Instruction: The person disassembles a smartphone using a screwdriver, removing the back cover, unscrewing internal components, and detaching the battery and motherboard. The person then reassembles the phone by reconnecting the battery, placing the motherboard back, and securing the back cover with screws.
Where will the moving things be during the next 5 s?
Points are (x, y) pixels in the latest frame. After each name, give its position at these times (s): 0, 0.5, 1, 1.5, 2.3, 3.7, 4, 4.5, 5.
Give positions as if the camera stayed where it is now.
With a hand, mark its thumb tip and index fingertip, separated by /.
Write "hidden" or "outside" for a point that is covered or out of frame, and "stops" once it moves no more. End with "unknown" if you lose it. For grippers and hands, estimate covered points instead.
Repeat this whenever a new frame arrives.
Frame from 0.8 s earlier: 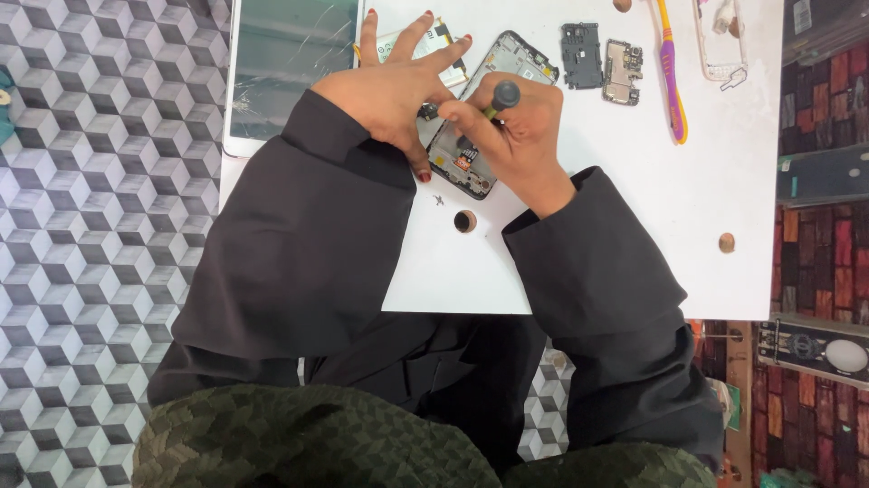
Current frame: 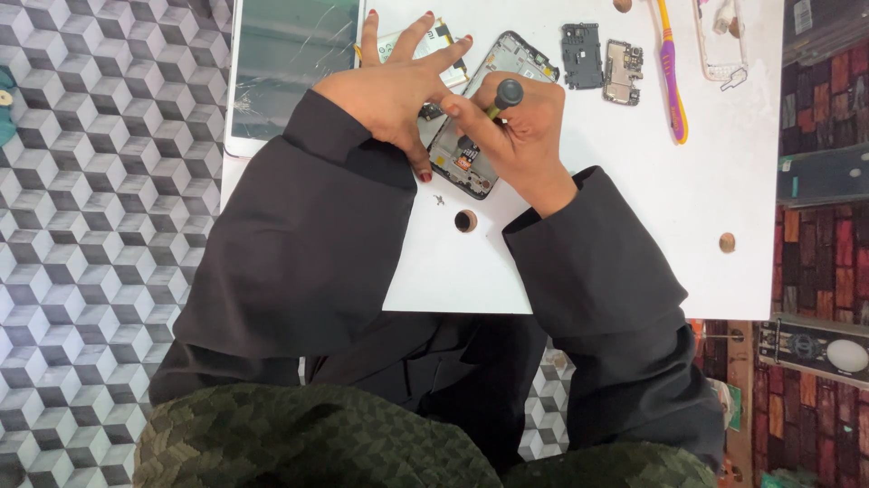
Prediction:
black and green screwdriver: (500, 103) (526, 88) (506, 108) (494, 140) (503, 92) (544, 41) (545, 42) (539, 53) (554, 67)
black plastic motherboard cover: (581, 56) (581, 56) (581, 56) (581, 56) (581, 56) (496, 63) (495, 61) (478, 54) (480, 58)
left hand: (417, 187)/(439, 127) (416, 188)/(473, 127) (422, 186)/(456, 128) (427, 188)/(463, 128) (430, 186)/(454, 129) (488, 59)/(506, 25) (484, 56)/(500, 12) (478, 43)/outside (474, 48)/(486, 9)
right hand: (446, 103)/(475, 126) (528, 36)/(511, 91) (470, 87)/(489, 121) (462, 109)/(492, 145) (472, 82)/(476, 118) (525, 39)/(512, 44) (524, 37)/(516, 55) (517, 49)/(524, 60) (565, 37)/(526, 45)

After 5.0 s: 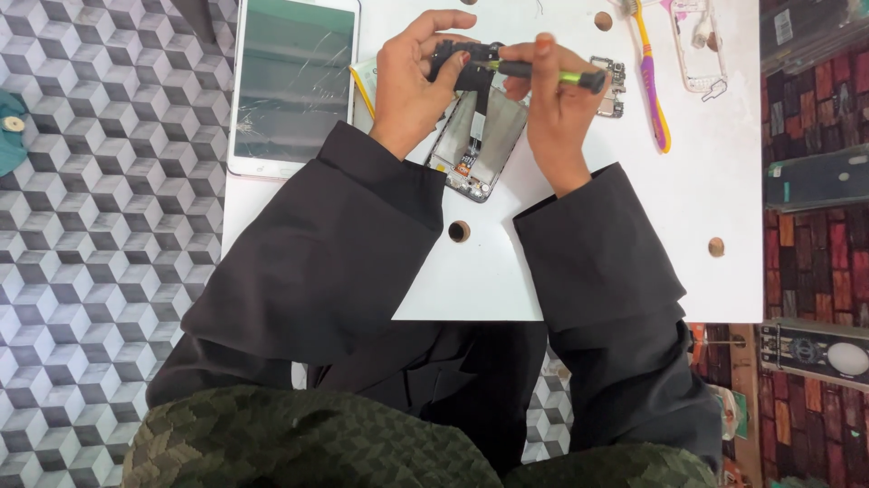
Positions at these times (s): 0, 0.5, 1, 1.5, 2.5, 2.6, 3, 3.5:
black and green screwdriver: (538, 72) (535, 75) (537, 75) (538, 74) (489, 121) (483, 127) (515, 107) (534, 103)
right hand: (546, 43)/(511, 53) (544, 46)/(510, 54) (548, 48)/(515, 52) (535, 44)/(510, 58) (462, 96)/(476, 76) (460, 96)/(473, 77) (498, 68)/(499, 75) (523, 59)/(503, 64)

